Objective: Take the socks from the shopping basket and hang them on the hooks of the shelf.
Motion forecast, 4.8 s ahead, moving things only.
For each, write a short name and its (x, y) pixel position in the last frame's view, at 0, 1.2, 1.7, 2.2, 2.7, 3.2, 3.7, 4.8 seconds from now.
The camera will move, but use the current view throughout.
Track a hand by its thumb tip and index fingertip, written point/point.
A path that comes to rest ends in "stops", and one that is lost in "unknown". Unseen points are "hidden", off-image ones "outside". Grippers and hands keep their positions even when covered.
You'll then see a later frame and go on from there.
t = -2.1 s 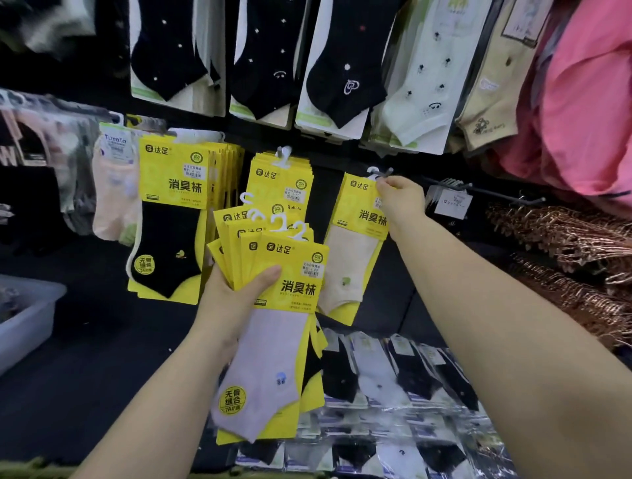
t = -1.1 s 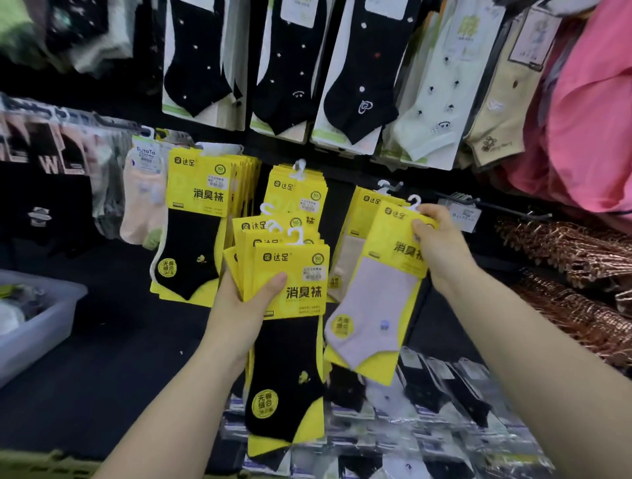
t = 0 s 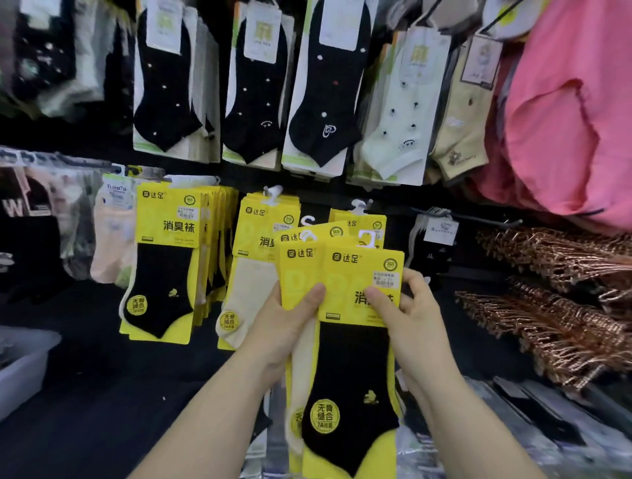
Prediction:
black socks with yellow motif on yellow card: (354, 358) (340, 230) (340, 230) (340, 230) (340, 230) (340, 230) (340, 230) hidden
cream socks with green motif on yellow card: (300, 370) (293, 343) (321, 324) (375, 310) (366, 339) (346, 342) (351, 336) (345, 261)
blue-grey socks with red motif on yellow card: hidden hidden (256, 349) (272, 345) (280, 354) (286, 345) (285, 347) (302, 340)
left hand: (325, 288)/(316, 274) (301, 287)/(278, 263) (255, 294)/(251, 283) (272, 292)/(260, 279) (282, 298)/(266, 283) (293, 296)/(280, 279) (292, 296)/(277, 284) (276, 282)/(270, 264)
right hand: (363, 287)/(374, 273) (298, 330)/(321, 293) (335, 304)/(337, 295) (382, 269)/(375, 279) (364, 280)/(359, 269) (351, 249)/(364, 236) (365, 236)/(358, 236) (302, 272)/(317, 256)

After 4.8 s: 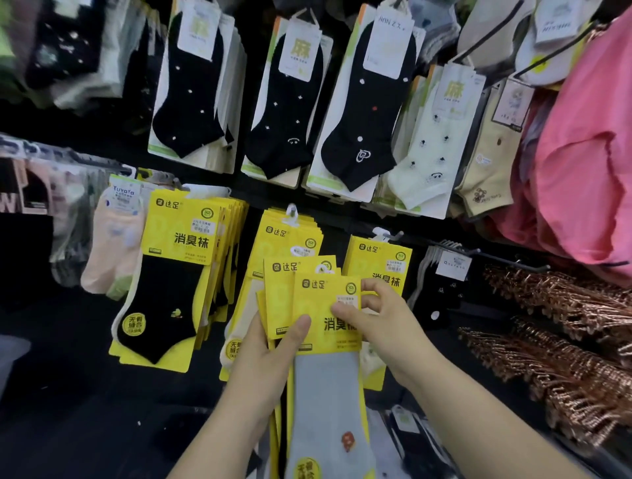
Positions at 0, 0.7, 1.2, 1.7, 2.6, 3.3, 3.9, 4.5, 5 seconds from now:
blue-grey socks with red motif on yellow card: (329, 385) (353, 371) (367, 310) (354, 295) (358, 264) (358, 264) hidden hidden hidden
black socks with yellow motif on yellow card: hidden (298, 362) (289, 373) (288, 368) (335, 391) (372, 322) (358, 293) (360, 269) (360, 269)
black no-show socks on yellow card: hidden hidden hidden hidden hidden (286, 382) (283, 373) (333, 387) (333, 391)
left hand: (306, 318)/(297, 294) (299, 317)/(295, 306) (289, 319)/(280, 299) (288, 312)/(282, 294) (320, 330)/(317, 310) (278, 317)/(279, 304) (282, 315)/(286, 303) (302, 324)/(305, 311) (310, 323)/(314, 313)
right hand: (329, 305)/(343, 288) (386, 267)/(377, 266) (393, 237)/(398, 239) (364, 267)/(356, 248) (346, 288)/(352, 283) (407, 240)/(397, 243) (385, 250)/(410, 248) (329, 329)/(352, 282) (346, 293)/(345, 298)

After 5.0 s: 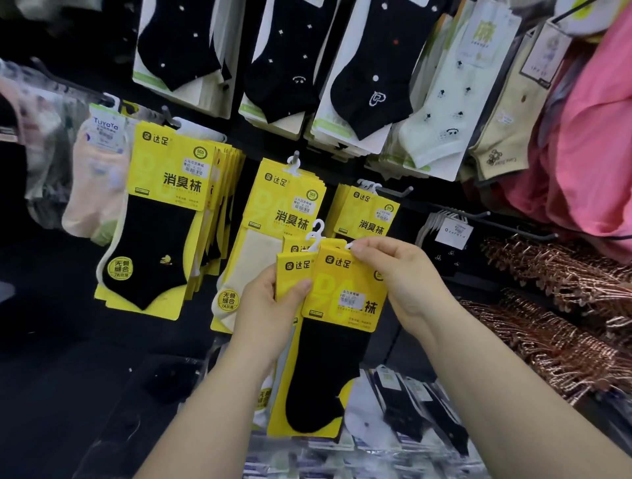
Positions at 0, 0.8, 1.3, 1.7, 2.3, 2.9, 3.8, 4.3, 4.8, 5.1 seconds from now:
black no-show socks on yellow card: (330, 341) (360, 244) (376, 218) (376, 218) hidden hidden hidden hidden hidden hidden
grey socks with red motif on yellow card: (287, 331) (295, 336) (325, 356) (364, 326) (353, 261) (355, 248) hidden hidden hidden hidden
white socks with butterfly on yellow card: hidden (252, 377) (276, 390) (296, 344) (280, 333) (373, 304) (374, 249) (374, 249) hidden hidden
lilac socks on yellow card: hidden hidden hidden hidden hidden (290, 318) (315, 322) (376, 281) (353, 258) (352, 254)
left hand: (307, 276)/(313, 265) (285, 266)/(289, 253) (312, 285)/(308, 260) (297, 279)/(301, 258) (283, 267)/(282, 249) (280, 262)/(288, 253) (304, 273)/(314, 261) (312, 282)/(324, 273) (319, 289)/(328, 281) (321, 293)/(330, 285)
right hand: (348, 246)/(346, 251) (397, 203)/(400, 198) (330, 261)/(346, 254) (398, 241)/(393, 226) (392, 207)/(396, 201) (414, 226)/(408, 218) (333, 247)/(339, 237) (415, 214)/(406, 218) (373, 223)/(400, 210) (353, 229)/(362, 207)

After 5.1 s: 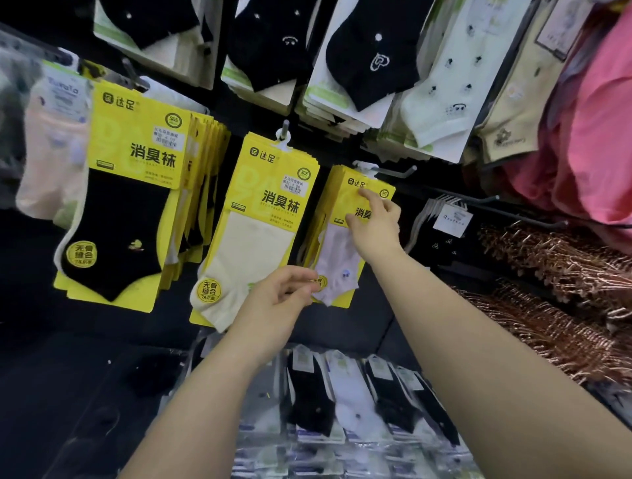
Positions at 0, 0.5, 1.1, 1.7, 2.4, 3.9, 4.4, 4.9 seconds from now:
lilac socks on yellow card: (348, 240) (333, 235) stops
plain black socks on yellow card: hidden hidden outside outside outside outside (350, 436) (372, 258)
left hand: (314, 283)/(324, 274) (323, 299)/(336, 292) outside outside outside outside (322, 378)/(301, 348) (283, 310)/(265, 294)
right hand: (349, 213)/(359, 189) (334, 265)/(340, 241) outside outside outside outside (372, 350)/(383, 326) (402, 205)/(400, 196)

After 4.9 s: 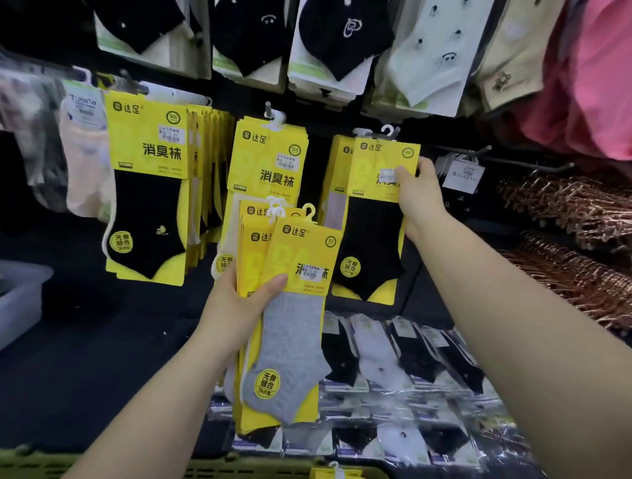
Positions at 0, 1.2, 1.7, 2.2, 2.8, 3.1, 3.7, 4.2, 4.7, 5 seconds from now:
plain black socks on yellow card: (373, 222) (340, 206) hidden hidden hidden hidden hidden hidden hidden hidden
heather grey socks on yellow card: (291, 321) (378, 232) (357, 213) (352, 184) (352, 184) (352, 184) hidden hidden hidden hidden
plain white socks on yellow card: hidden (271, 320) (266, 317) (280, 319) (295, 335) (326, 297) (354, 209) (314, 208) stops
black no-show socks on yellow card: hidden hidden hidden hidden hidden (270, 333) (267, 324) (293, 316) (382, 229) (367, 228)
left hand: (285, 274)/(271, 262) (277, 259)/(270, 247) (277, 264)/(271, 255) (290, 259)/(284, 246) (303, 273)/(293, 255) (287, 260)/(289, 252) (267, 255)/(264, 244) (281, 251)/(275, 234) (259, 243)/(256, 231) (266, 244)/(266, 237)
right hand: (398, 167)/(396, 159) (410, 156)/(408, 146) (385, 158)/(396, 152) (301, 236)/(325, 223) (333, 211)/(328, 221) (377, 181)/(363, 188) (391, 140)/(387, 134) (307, 230)/(321, 221) (417, 161)/(410, 157) (390, 162)/(389, 158)

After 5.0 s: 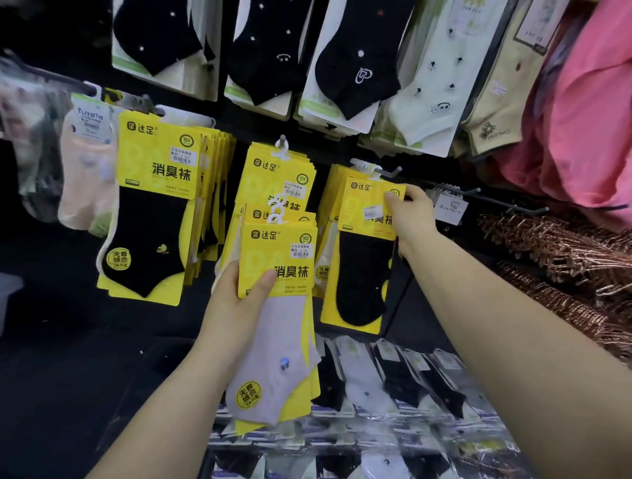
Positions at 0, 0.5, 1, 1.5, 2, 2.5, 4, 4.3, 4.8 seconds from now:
black no-show socks on yellow card: (363, 255) (341, 236) (341, 236) (341, 236) hidden hidden hidden hidden hidden
lilac socks on yellow card: (278, 324) (291, 336) (382, 290) (369, 258) (348, 237) (367, 205) stops
lilac socks on yellow card: hidden hidden (280, 322) (280, 322) (282, 321) (330, 300) (272, 330) (278, 320) (285, 322)
plain white socks on yellow card: hidden hidden hidden hidden hidden (266, 304) (330, 339) (348, 335) (347, 327)
left hand: (271, 269)/(270, 262) (291, 272)/(280, 253) (263, 266)/(267, 256) (262, 264)/(266, 256) (264, 264)/(268, 254) (259, 263)/(264, 247) (272, 274)/(283, 262) (265, 269)/(277, 258) (285, 277)/(294, 266)
right hand: (387, 194)/(386, 190) (299, 245)/(320, 233) (395, 201)/(401, 206) (406, 181)/(399, 179) (373, 187)/(384, 182) (352, 232)/(358, 223) (354, 255)/(348, 240) (375, 244)/(361, 237) (367, 224)/(358, 228)

